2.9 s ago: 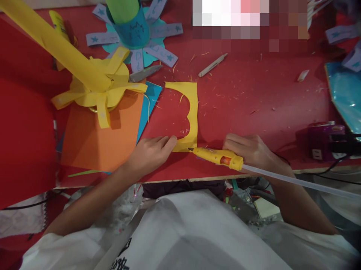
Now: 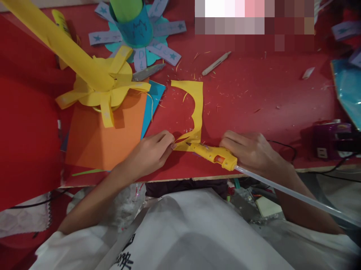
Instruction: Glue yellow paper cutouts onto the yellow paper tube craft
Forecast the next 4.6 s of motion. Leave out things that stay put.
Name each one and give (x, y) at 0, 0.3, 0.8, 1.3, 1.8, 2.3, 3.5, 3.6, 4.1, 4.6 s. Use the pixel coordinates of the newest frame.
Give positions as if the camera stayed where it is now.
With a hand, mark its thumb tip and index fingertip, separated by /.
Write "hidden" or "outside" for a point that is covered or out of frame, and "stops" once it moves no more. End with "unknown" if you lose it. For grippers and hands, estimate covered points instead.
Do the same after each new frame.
yellow hot glue gun: (217, 156) (223, 151) (220, 159) (229, 152) (235, 154) (241, 143) (251, 112) stops
left hand: (173, 143)/(170, 148) (173, 143)/(170, 148) (173, 143)/(170, 147) (172, 143)/(170, 148) (176, 147)/(171, 148) (179, 152)/(183, 145) (162, 156)/(172, 148) (162, 156)/(172, 148) stops
right hand: (223, 148)/(229, 156) (228, 146)/(234, 154) (223, 155)/(226, 158) (230, 146)/(235, 154) (234, 148)/(227, 147) (240, 140)/(232, 134) (222, 152)/(200, 145) (222, 151)/(199, 146) (222, 151)/(198, 147) (220, 152)/(199, 149)

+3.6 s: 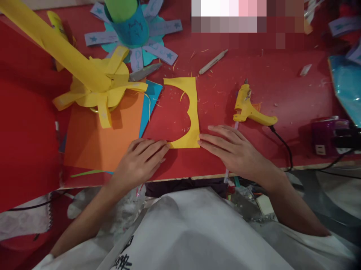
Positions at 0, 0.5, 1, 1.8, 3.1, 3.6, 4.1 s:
beige pen-shaped stick: (213, 62) (213, 62) (213, 62) (211, 62) (181, 137) (200, 134) (196, 133)
right hand: (220, 150)/(197, 145) (220, 150)/(196, 147) (218, 151)/(197, 148) (225, 80)/(213, 68) (171, 144)/(175, 146) (189, 139)/(190, 142) (188, 135)/(188, 139)

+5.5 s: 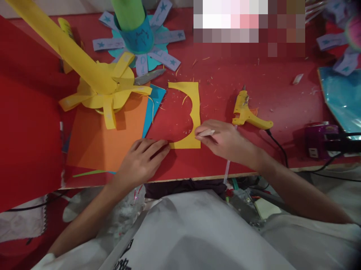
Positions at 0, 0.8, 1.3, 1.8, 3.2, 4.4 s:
beige pen-shaped stick: (206, 133) (210, 110) (206, 108) (205, 100) (212, 122) (206, 137)
right hand: (195, 136)/(194, 140) (196, 116)/(195, 121) (196, 114)/(196, 119) (191, 106)/(191, 111) (194, 127)/(193, 133) (191, 142)/(191, 145)

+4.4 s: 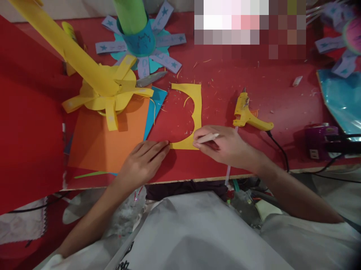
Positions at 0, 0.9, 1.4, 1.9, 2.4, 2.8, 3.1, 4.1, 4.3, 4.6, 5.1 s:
yellow hot glue gun: (247, 116) (247, 116) (247, 116) (248, 114) hidden hidden hidden (268, 96) stops
yellow paper cutout with scalloped opening: (197, 116) (197, 116) (197, 116) (197, 116) (197, 116) (197, 116) (197, 116) (199, 117) (198, 118) (200, 118) (208, 116)
beige pen-shaped stick: (207, 138) (179, 147) (206, 146) (280, 117) (259, 97) (241, 81) (242, 80) (245, 71) stops
left hand: (160, 156)/(171, 147) (161, 155)/(169, 149) (160, 154)/(169, 148) (159, 153)/(170, 148) (158, 153)/(170, 147) (169, 110)/(175, 113) (175, 81)/(175, 87) (185, 91)/(186, 88) (179, 91)/(179, 82) (175, 93)/(173, 91) (192, 73)/(202, 69)
right hand: (193, 144)/(193, 146) (173, 148)/(175, 150) (201, 145)/(199, 150) (248, 126)/(263, 113) unknown

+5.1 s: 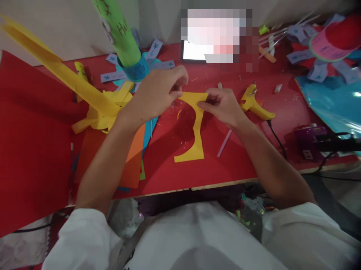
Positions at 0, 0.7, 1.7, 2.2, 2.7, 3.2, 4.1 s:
yellow paper cutout with scalloped opening: (197, 127) (200, 105) (194, 96) (195, 90) (198, 85) (199, 87) (200, 90)
left hand: (180, 93)/(187, 89) (191, 104)/(194, 104) (190, 100)/(189, 102) (191, 93)/(195, 91) (194, 89)/(199, 73) (195, 86)/(198, 65) (192, 89)/(197, 88)

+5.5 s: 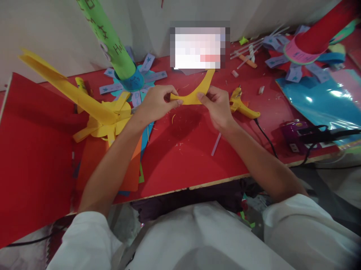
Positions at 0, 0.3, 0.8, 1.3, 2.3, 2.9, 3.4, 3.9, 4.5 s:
yellow paper cutout with scalloped opening: (187, 100) (188, 102) (187, 100) (187, 99) (189, 118) (191, 124) (182, 102) (182, 109) (186, 106)
left hand: (180, 102)/(176, 102) (185, 103)/(181, 105) (178, 100)/(176, 101) (179, 99)/(174, 101) (194, 106)/(194, 95) (191, 103)/(182, 101) (169, 77)/(155, 84) (172, 80)/(164, 91) (184, 90)/(170, 87)
right hand: (197, 93)/(196, 95) (192, 97)/(193, 98) (192, 95)/(193, 96) (198, 92)/(199, 94) (194, 100)/(195, 99) (194, 97)/(196, 97) (211, 82)/(213, 91) (211, 86)/(215, 95) (204, 93)/(210, 93)

